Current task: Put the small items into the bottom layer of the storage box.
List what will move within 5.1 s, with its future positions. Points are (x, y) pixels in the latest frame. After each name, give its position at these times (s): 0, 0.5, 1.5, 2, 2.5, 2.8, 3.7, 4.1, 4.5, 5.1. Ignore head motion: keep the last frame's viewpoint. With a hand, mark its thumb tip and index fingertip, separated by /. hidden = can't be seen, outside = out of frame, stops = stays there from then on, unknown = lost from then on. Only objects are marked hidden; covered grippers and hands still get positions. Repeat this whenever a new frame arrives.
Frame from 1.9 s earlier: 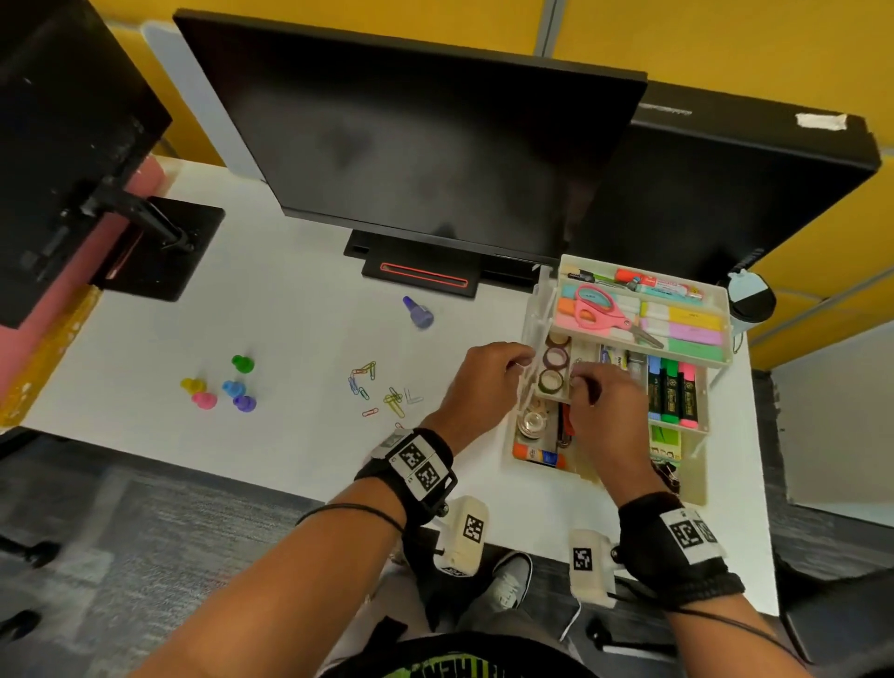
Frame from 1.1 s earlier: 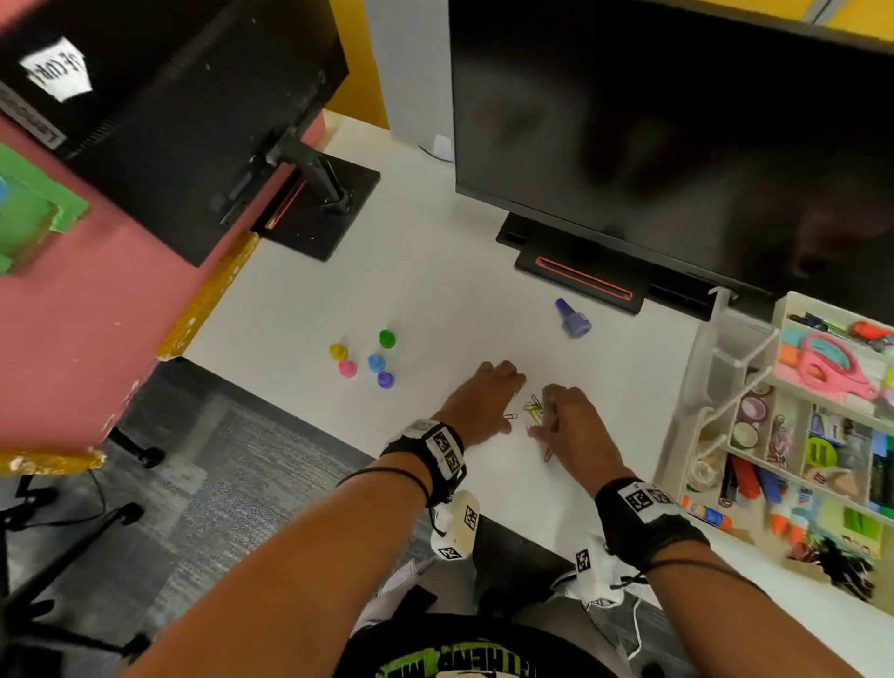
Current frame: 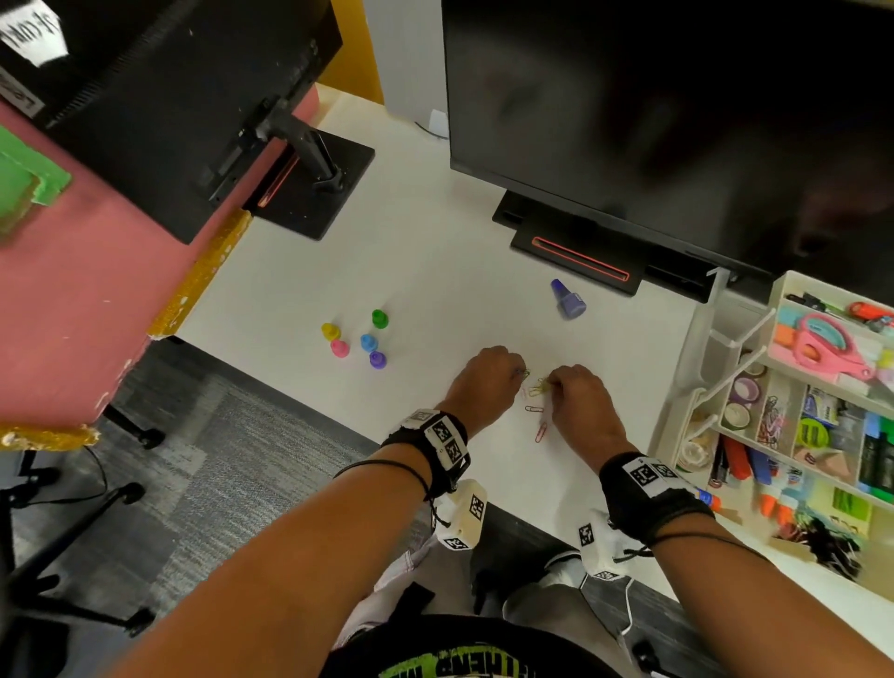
bunch of colored paper clips: (525, 373) (724, 396) (772, 420) stops
bunch of colored paper clips: (538, 408) (538, 408) (538, 408) (538, 408) (526, 394) (527, 390) (558, 387) (570, 386) (582, 386) (600, 385)
left hand: (515, 372)/(516, 381) (722, 404)/(718, 397) (669, 385)/(692, 381) (511, 423)/(507, 368) (515, 392)/(514, 400) (511, 397)/(508, 393) (568, 366)/(566, 364) (503, 402)/(494, 385) (504, 395)/(498, 399) (506, 394)/(523, 394)
right hand: (561, 393)/(551, 394) (781, 413)/(774, 410) (708, 436)/(697, 420) (537, 453)/(557, 406) (535, 400)/(538, 404) (545, 401)/(540, 400) (570, 363)/(547, 358) (585, 383)/(575, 393) (560, 419)/(555, 416) (605, 370)/(602, 381)

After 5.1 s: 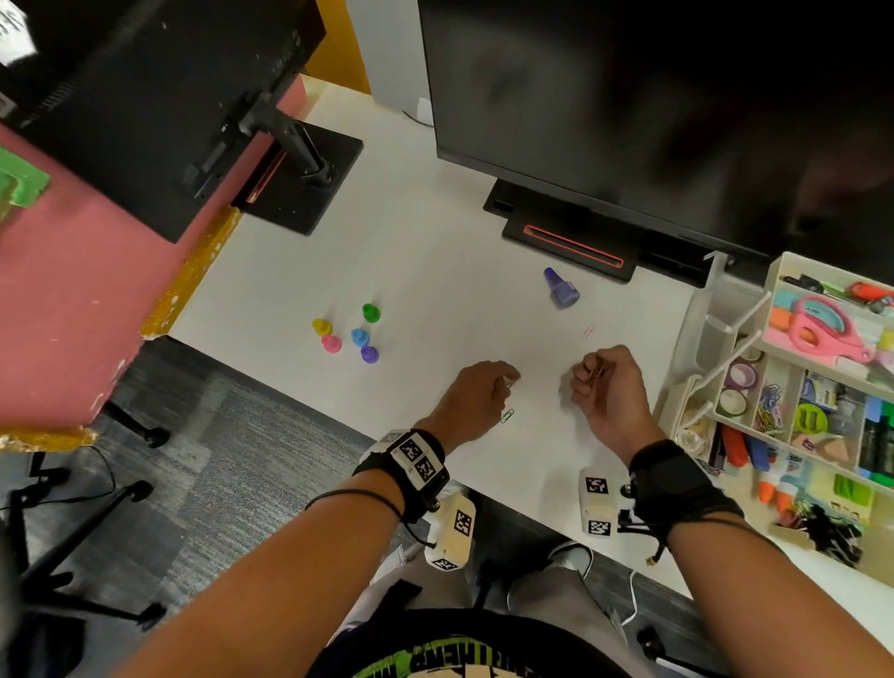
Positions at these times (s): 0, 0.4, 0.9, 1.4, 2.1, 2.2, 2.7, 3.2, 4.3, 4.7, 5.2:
bunch of colored paper clips: (592, 375) hidden hidden hidden hidden hidden hidden (820, 437) (771, 405) stops
left hand: (499, 385)/(516, 385) (516, 415)/(505, 406) (499, 409)/(497, 409) (503, 417)/(495, 413) (510, 413)/(498, 410) (513, 412)/(501, 409) (588, 400)/(564, 412) (744, 424)/(734, 426) (794, 383)/(817, 392) (782, 372)/(792, 383) (489, 349)/(496, 344)
right hand: (598, 358)/(595, 370) (600, 341)/(590, 340) (588, 356)/(586, 355) (579, 366)/(587, 368) (561, 389)/(574, 390) (560, 391)/(573, 393) (635, 422)/(651, 419) (833, 411)/(808, 405) (848, 433)/(845, 427) (789, 408)/(774, 391) (530, 379)/(522, 370)

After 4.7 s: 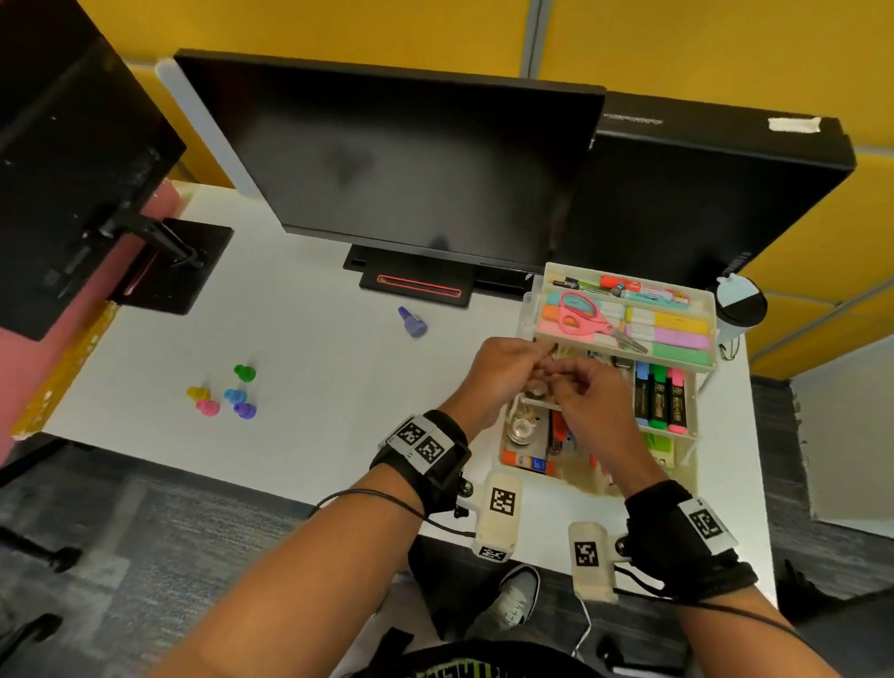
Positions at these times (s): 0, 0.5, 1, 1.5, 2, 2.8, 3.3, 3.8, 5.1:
yellow magnetic pin: (198, 393) (198, 393) (198, 393) hidden hidden hidden hidden (542, 432) hidden
pink magnetic pin: (208, 407) (208, 407) (208, 407) (247, 399) (289, 391) (530, 440) (539, 449) (555, 444) (610, 472)
blue magnetic pin: (235, 396) (235, 396) (235, 396) (248, 406) (307, 384) (587, 452) (568, 472) stops
purple magnetic pin: (244, 410) (244, 410) (244, 410) (255, 409) (320, 383) (615, 456) (598, 468) (582, 479) (582, 479)
left hand: (542, 352)/(554, 359) (337, 381)/(345, 376) (206, 421)/(191, 384) (236, 409)/(236, 406) (299, 396)/(295, 390) (541, 459)/(538, 438) (554, 465)/(548, 445) (573, 456)/(563, 439) (580, 460)/(587, 462)
right hand: (556, 379)/(543, 369) (376, 401)/(370, 395) (236, 422)/(240, 380) (245, 410)/(242, 403) (302, 391)/(299, 383) (595, 467)/(584, 449) (573, 477)/(568, 470) (594, 469)/(580, 457) (605, 481)/(613, 479)

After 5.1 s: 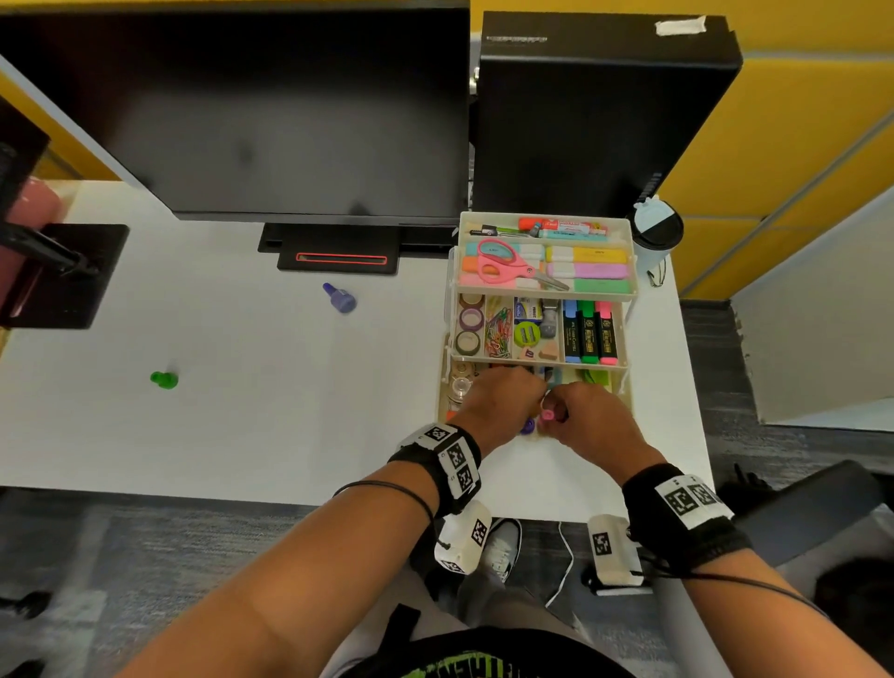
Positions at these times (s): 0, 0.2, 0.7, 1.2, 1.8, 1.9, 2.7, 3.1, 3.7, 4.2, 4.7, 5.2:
green magnetic pin: (165, 379) (165, 379) (165, 379) (165, 379) (204, 369) (211, 367) (271, 352) (422, 364) hidden hidden hidden hidden
purple correction fluid bottle: (339, 298) (339, 298) (339, 298) (339, 298) (339, 298) (339, 298) (339, 326) (465, 352) (575, 400) (570, 396) (563, 390) (550, 388)
left hand: (518, 407)/(525, 408) (524, 405)/(521, 405) (525, 403)/(526, 405) (440, 384)/(450, 380) (188, 394)/(193, 361) (189, 393)/(187, 362) (268, 354)/(270, 343) (419, 371)/(423, 357) (496, 412)/(498, 408) (496, 401)/(499, 403) (507, 404)/(505, 403) (514, 398)/(503, 404)
right hand: (545, 424)/(552, 420) (535, 426)/(544, 419) (562, 409)/(555, 419) (488, 400)/(488, 403) (306, 368)/(308, 341) (311, 358)/(313, 321) (327, 333)/(327, 322) (450, 361)/(442, 344) (561, 407)/(561, 392) (569, 391)/(575, 385) (568, 392)/(579, 385) (552, 395)/(562, 396)

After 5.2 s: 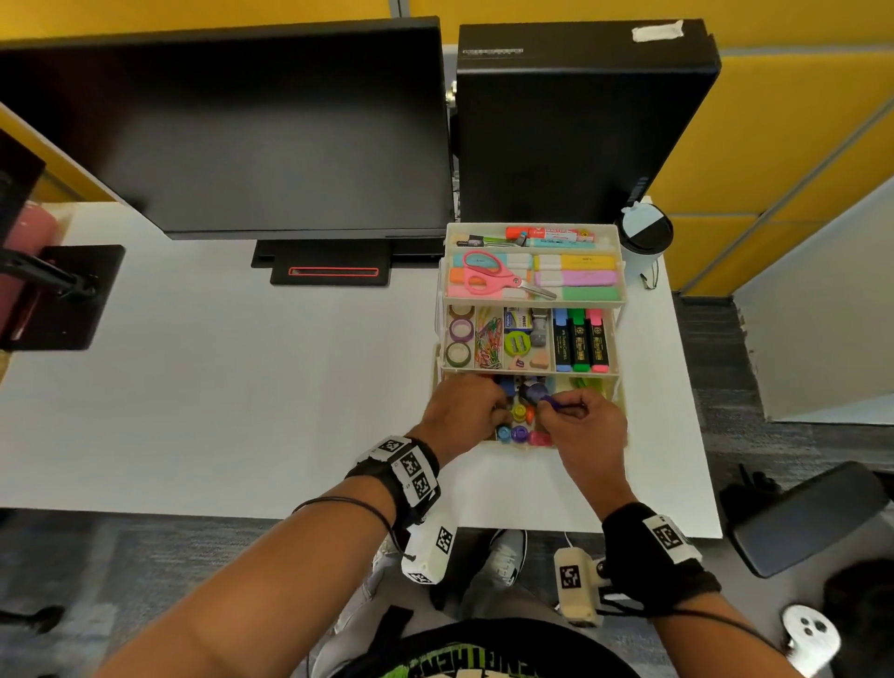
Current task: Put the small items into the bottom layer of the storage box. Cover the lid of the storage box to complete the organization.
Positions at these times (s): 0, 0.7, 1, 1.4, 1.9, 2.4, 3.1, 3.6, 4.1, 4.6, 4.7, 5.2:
purple correction fluid bottle: (542, 397) (528, 410) (532, 401) (545, 391) (522, 413) (527, 424) (527, 424) (527, 424) hidden hidden hidden hidden
clear tiered storage box with lid: (531, 334) (531, 334) (531, 334) (531, 334) (531, 334) (531, 334) (528, 342) (530, 348) (533, 368) (534, 398) (535, 400) (522, 380)
left hand: (506, 408)/(495, 414) (513, 417)/(509, 400) (522, 414)/(515, 400) (550, 430)/(532, 411) (492, 409)/(494, 403) (419, 296)/(424, 302) (436, 274)/(437, 284) (433, 269)/(435, 272) (439, 303)/(425, 289) (439, 440)/(451, 362) (441, 446)/(450, 370) (436, 425)/(443, 379)
right hand: (544, 404)/(553, 405) (553, 411)/(550, 403) (558, 393)/(553, 387) (533, 409)/(533, 394) (541, 428)/(541, 424) (548, 406)/(545, 403) (623, 319)/(614, 322) (638, 312)/(635, 352) (629, 389)/(624, 401) (665, 393)/(628, 419) (654, 398)/(629, 423) (603, 402)/(591, 418)

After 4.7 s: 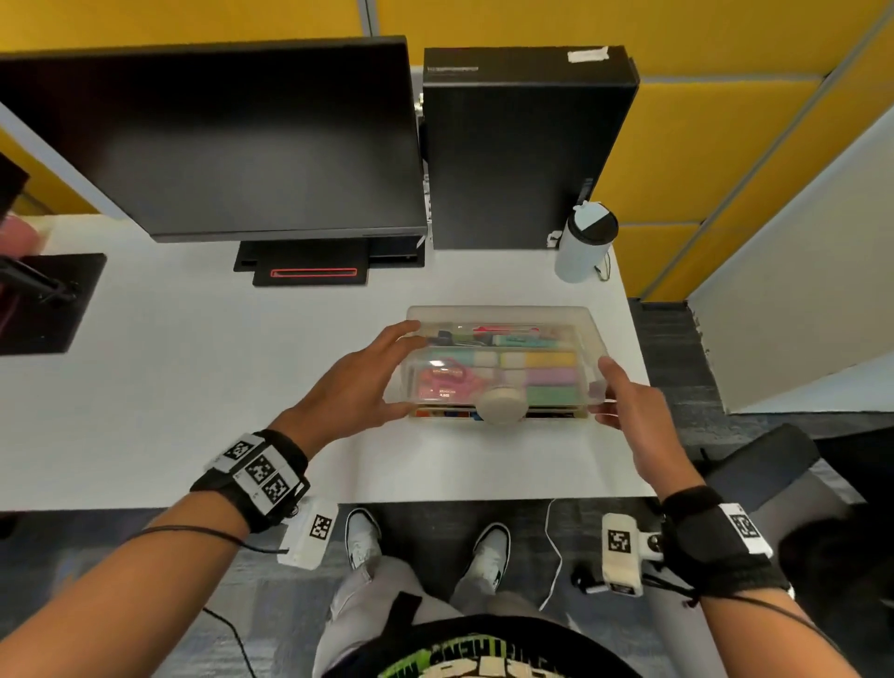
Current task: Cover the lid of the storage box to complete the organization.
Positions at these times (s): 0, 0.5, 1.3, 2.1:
clear tiered storage box with lid: (503, 366) (491, 352) (463, 275) (461, 274)
left hand: (419, 412)/(425, 341) (415, 398)/(420, 354) (382, 315)/(397, 256) (449, 310)/(485, 332)
right hand: (605, 358)/(587, 385) (563, 365)/(554, 384) (525, 277)/(515, 298) (524, 267)/(511, 291)

